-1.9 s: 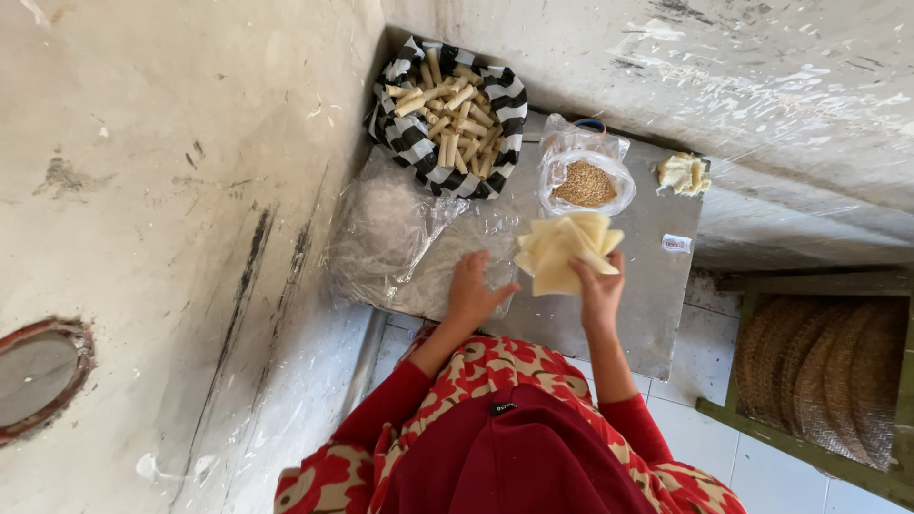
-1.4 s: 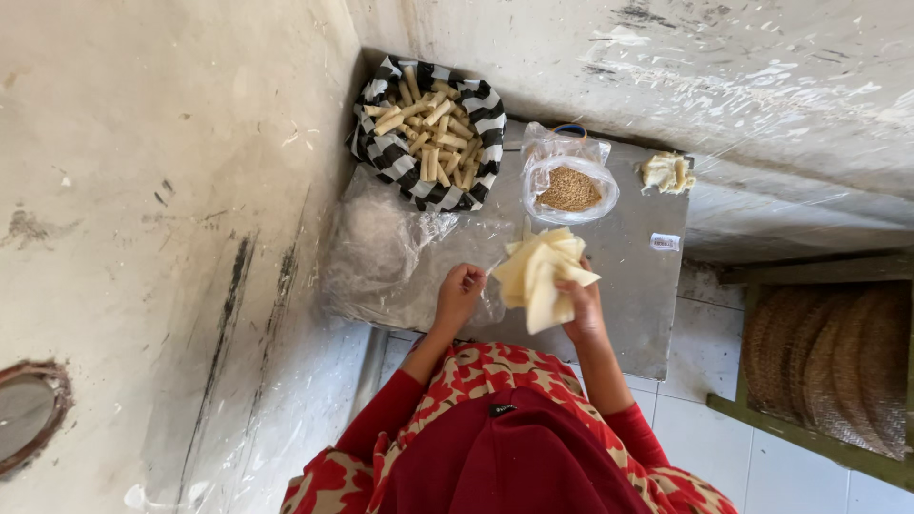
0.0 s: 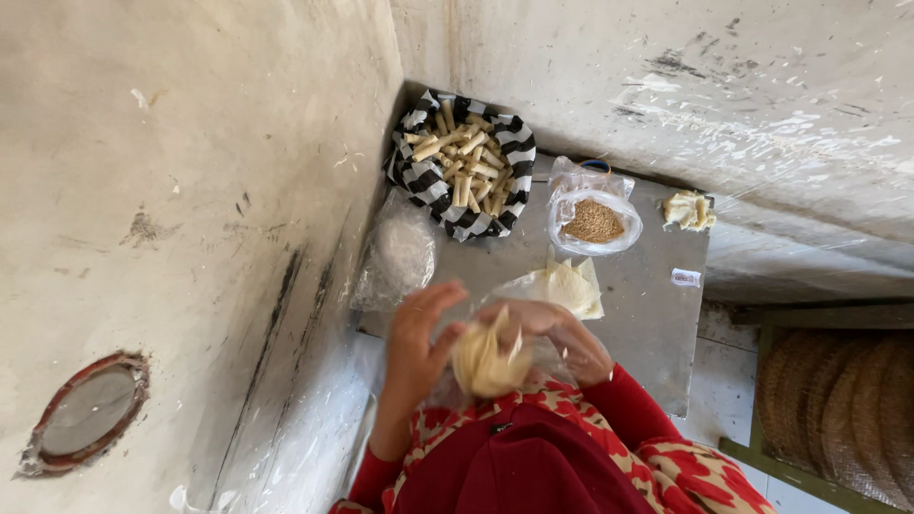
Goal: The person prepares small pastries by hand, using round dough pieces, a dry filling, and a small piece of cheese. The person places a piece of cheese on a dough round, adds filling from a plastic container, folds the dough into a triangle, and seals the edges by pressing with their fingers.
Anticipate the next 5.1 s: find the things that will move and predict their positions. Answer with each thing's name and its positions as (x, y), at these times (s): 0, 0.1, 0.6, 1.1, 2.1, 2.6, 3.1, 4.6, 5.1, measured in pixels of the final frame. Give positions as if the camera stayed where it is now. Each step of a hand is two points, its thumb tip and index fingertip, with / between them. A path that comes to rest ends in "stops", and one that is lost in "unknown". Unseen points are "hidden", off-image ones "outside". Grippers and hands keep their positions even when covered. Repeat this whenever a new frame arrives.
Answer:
thick stack of pale yellow dough wrappers: (491, 357) (487, 374) (464, 337) (486, 302) (455, 272) stops
clear plastic bag for wrappers: (511, 347) (504, 363) (492, 328) (482, 334) (432, 295) stops
single thin dough wrapper: hidden hidden hidden hidden (564, 295) (584, 312) (663, 369) (610, 323) (619, 323)
left hand: (461, 325)/(461, 298) (447, 316)/(432, 295) (461, 337)/(460, 318) (477, 303)/(471, 280) (519, 313)/(519, 298) (562, 317)/(564, 301) (644, 374)/(646, 332) (602, 322)/(608, 298) (605, 325)/(609, 301)
right hand: (500, 363)/(471, 335) (498, 379)/(471, 349) (527, 265)/(506, 265) (505, 277)/(461, 288) (553, 310)/(557, 306) (628, 308)/(616, 302) (684, 379)/(699, 352) (693, 278)/(696, 275) (629, 297)/(627, 289)

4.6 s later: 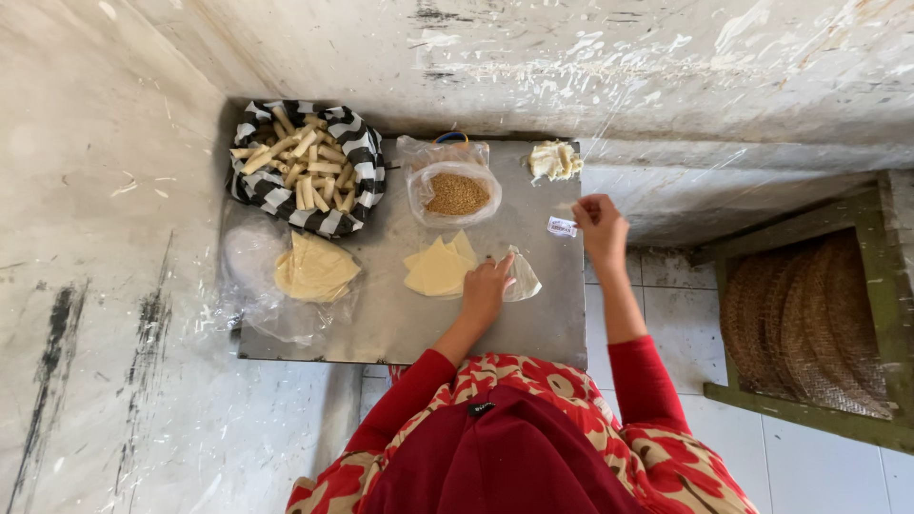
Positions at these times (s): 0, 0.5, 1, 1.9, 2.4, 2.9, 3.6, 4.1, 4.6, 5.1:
small white scoop with printed label: (563, 227) (563, 227) (563, 227) (563, 227) (563, 227) (563, 227) (563, 227) (563, 227) (554, 225) (486, 191)
left hand: (513, 279)/(510, 254) (509, 282)/(503, 257) (508, 282)/(499, 255) (503, 270)/(495, 248) (504, 267)/(493, 247) (502, 270)/(491, 250) (503, 272)/(493, 250) (502, 272)/(493, 252) (504, 266)/(491, 249) (501, 262)/(491, 245)
right hand: (577, 209)/(580, 206) (523, 247)/(521, 240) (537, 231)/(537, 226) (588, 203)/(571, 175) (579, 204)/(556, 187) (551, 272)/(522, 251) (536, 275)/(523, 244) (544, 284)/(529, 251) (560, 227)/(565, 222) (490, 192)/(490, 188)

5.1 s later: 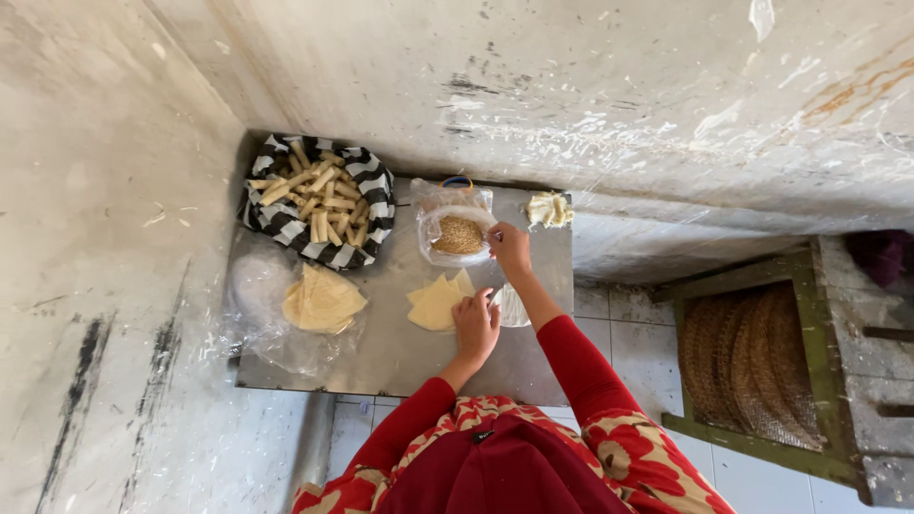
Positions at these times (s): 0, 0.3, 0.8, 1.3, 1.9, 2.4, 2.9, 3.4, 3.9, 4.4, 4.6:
small white scoop with printed label: (487, 237) (482, 241) (486, 251) (517, 318) (544, 300) stops
left hand: (497, 305)/(489, 289) (498, 307)/(490, 289) (498, 310)/(489, 287) (493, 321)/(488, 296) (494, 322)/(487, 297) (498, 332)/(492, 300) (492, 333)/(494, 304) (496, 325)/(499, 315) (494, 332)/(500, 316) (506, 325)/(498, 315) (508, 317)/(495, 314)
right hand: (488, 235)/(488, 232) (486, 231)/(486, 227) (495, 249)/(494, 245) (523, 318)/(523, 316) (551, 300)/(555, 289) (525, 325)/(536, 323) (505, 328)/(522, 307) (505, 338)/(512, 315) (506, 340)/(510, 318) (516, 323)/(511, 315) (511, 314)/(513, 306)

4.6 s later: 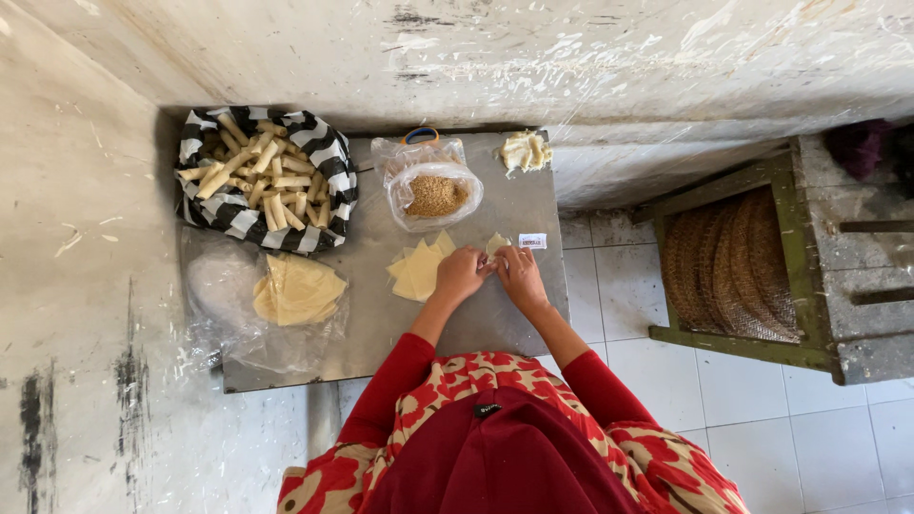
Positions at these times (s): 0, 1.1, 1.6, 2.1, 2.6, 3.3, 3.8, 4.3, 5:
single thin dough wrapper: (496, 253) (497, 242) (499, 243) (501, 245) (498, 246) (496, 255) (468, 243) hidden hidden
single thin dough wrapper: hidden hidden hidden hidden hidden hidden (437, 263) (426, 263) (464, 253)
left hand: (497, 264)/(482, 263) (492, 250)/(481, 240) (495, 257)/(492, 251) (492, 248)/(486, 244) (488, 246)/(483, 244) (489, 254)/(480, 246) (414, 263)/(400, 253) (403, 279)/(392, 267) (455, 283)/(456, 261)
right hand: (499, 261)/(501, 252) (504, 254)/(506, 249) (505, 252)/(505, 249) (504, 256)/(505, 249) (502, 254)/(504, 244) (511, 264)/(503, 255) (476, 243)/(472, 220) (434, 293)/(426, 282) (494, 253)/(493, 219)

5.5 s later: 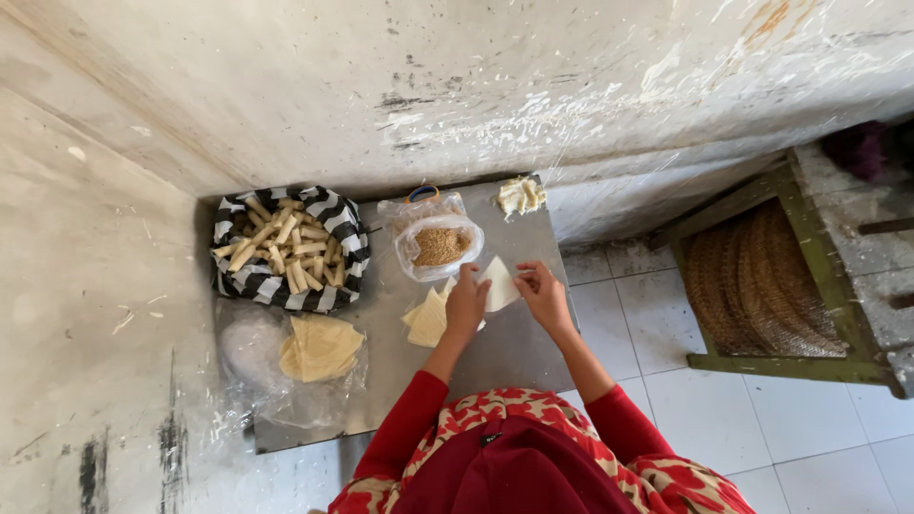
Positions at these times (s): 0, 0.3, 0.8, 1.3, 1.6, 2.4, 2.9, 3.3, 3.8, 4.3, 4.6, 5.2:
small white scoop with printed label: (524, 281) (524, 281) (524, 281) (524, 281) (524, 281) (524, 281) (524, 281) (524, 281) (524, 281) (524, 281) (523, 292) (459, 242)
left hand: (489, 281)/(476, 269) (486, 298)/(475, 277) (482, 297)/(472, 277) stops
right hand: (518, 281)/(521, 265) (544, 240)/(531, 212) (547, 226)/(530, 205) (517, 270)/(493, 262) (510, 270)/(488, 261) (516, 297)/(493, 270) (519, 285)/(488, 260) (514, 291)/(484, 269) (517, 298)/(494, 268) (523, 320)/(493, 298) (536, 293)/(529, 281) (465, 237)/(464, 233)

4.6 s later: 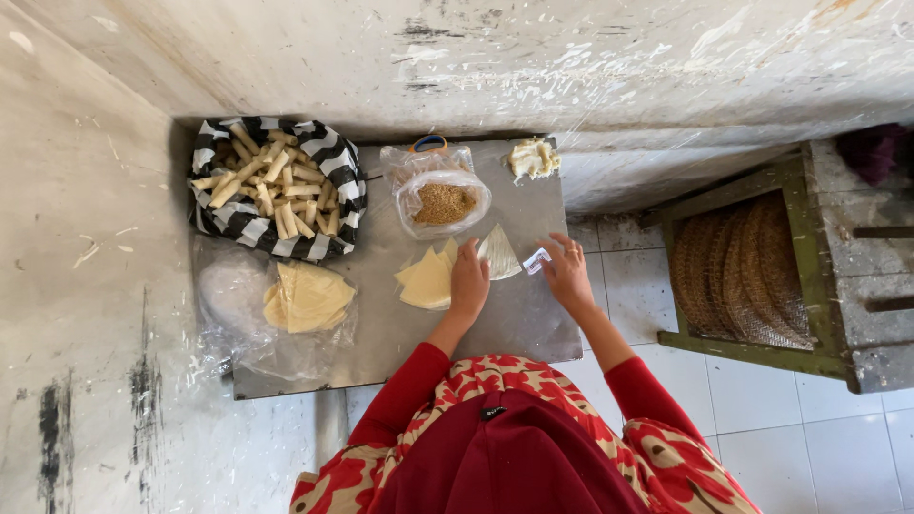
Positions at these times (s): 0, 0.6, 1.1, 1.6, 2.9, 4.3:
small white scoop with printed label: (536, 261) (468, 201) (447, 205) (450, 205) (520, 253) (536, 255)
left hand: (485, 261)/(475, 240) (484, 257)/(475, 236) (488, 258)/(477, 234) (490, 262)/(480, 236) (478, 264)/(471, 234) (479, 266)/(482, 265)
right hand: (544, 262)/(539, 249) (475, 195)/(474, 191) (465, 193)/(464, 189) (469, 193)/(469, 190) (534, 244)/(533, 235) (510, 275)/(503, 256)

